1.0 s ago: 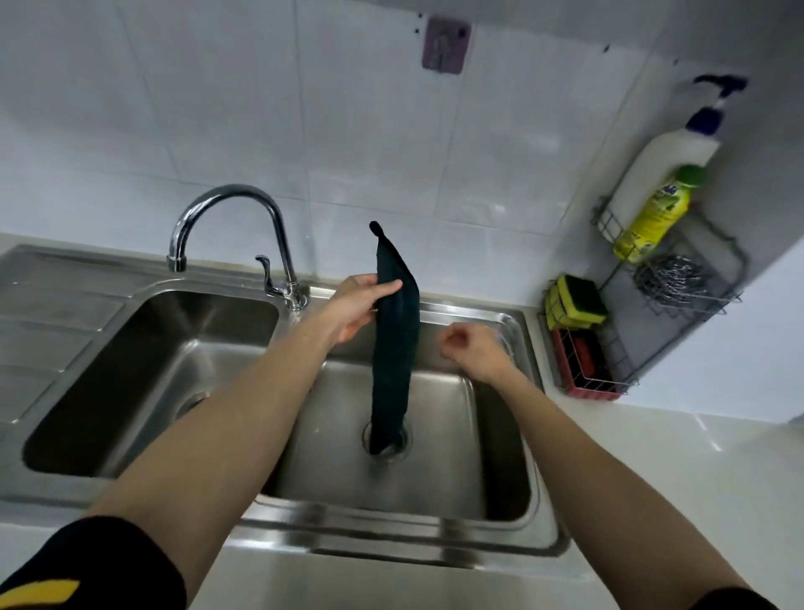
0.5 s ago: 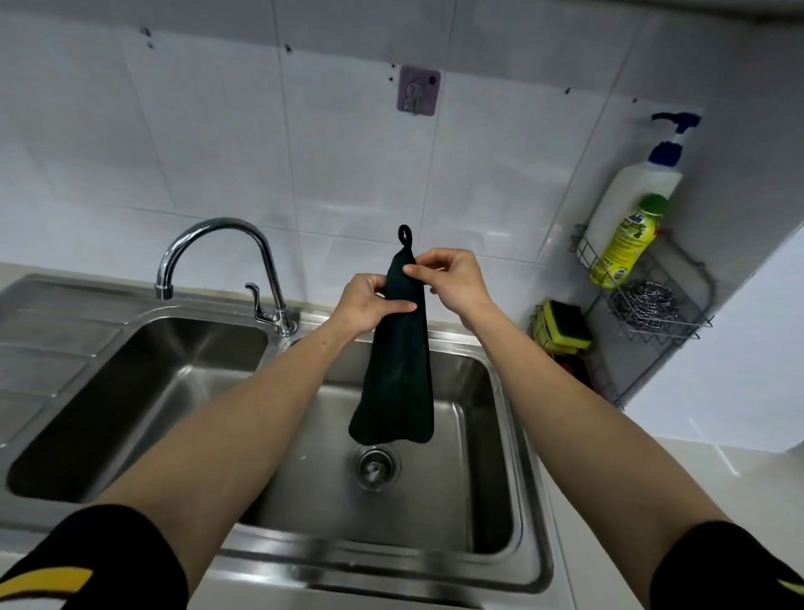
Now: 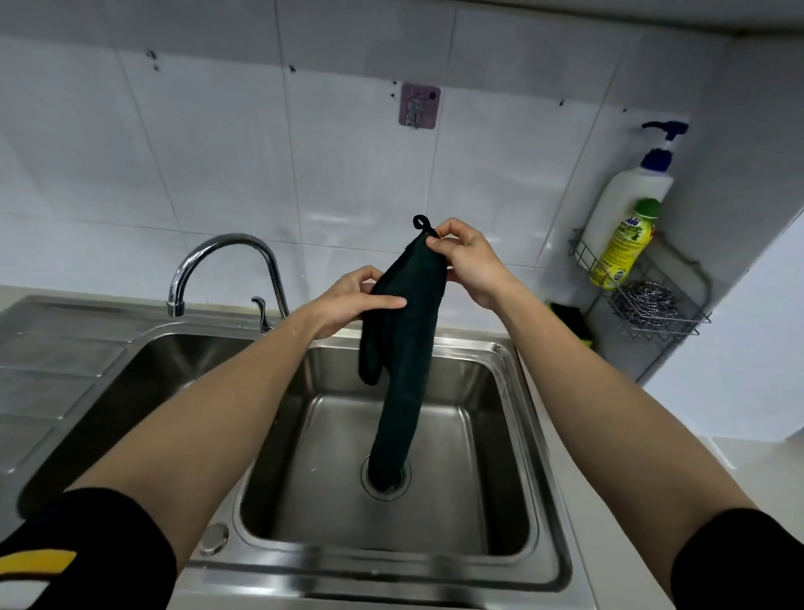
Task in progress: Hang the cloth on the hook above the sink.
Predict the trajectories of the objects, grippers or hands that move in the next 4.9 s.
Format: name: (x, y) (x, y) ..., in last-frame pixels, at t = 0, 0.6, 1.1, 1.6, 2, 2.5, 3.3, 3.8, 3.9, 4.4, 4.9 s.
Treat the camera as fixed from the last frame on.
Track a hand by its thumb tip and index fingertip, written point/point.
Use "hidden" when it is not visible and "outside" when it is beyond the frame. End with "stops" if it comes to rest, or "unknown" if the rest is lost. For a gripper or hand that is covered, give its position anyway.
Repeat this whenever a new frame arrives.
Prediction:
dark green cloth: (404, 337) (379, 310) (387, 253) (417, 245) (408, 241) (405, 242) (402, 252) (404, 277) (402, 276) (392, 266) (393, 267)
left hand: (401, 302)/(392, 290) (337, 288)/(335, 288) (354, 232)/(364, 221) (409, 132)/(408, 135) (407, 132)/(408, 135) (407, 124)/(407, 132) (391, 192)/(397, 207) (343, 266)/(340, 262) (335, 255)/(330, 252) (327, 237)/(323, 232) (343, 255)/(342, 243)
right hand: (427, 239)/(432, 243) (419, 199)/(420, 202) (421, 147)/(421, 147) (422, 147)/(423, 145) (420, 140)/(419, 138) (421, 138)/(418, 136) (423, 205)/(420, 214) (440, 288)/(447, 289) (447, 295)/(452, 293) (455, 275)/(455, 273) (439, 264)/(446, 263)

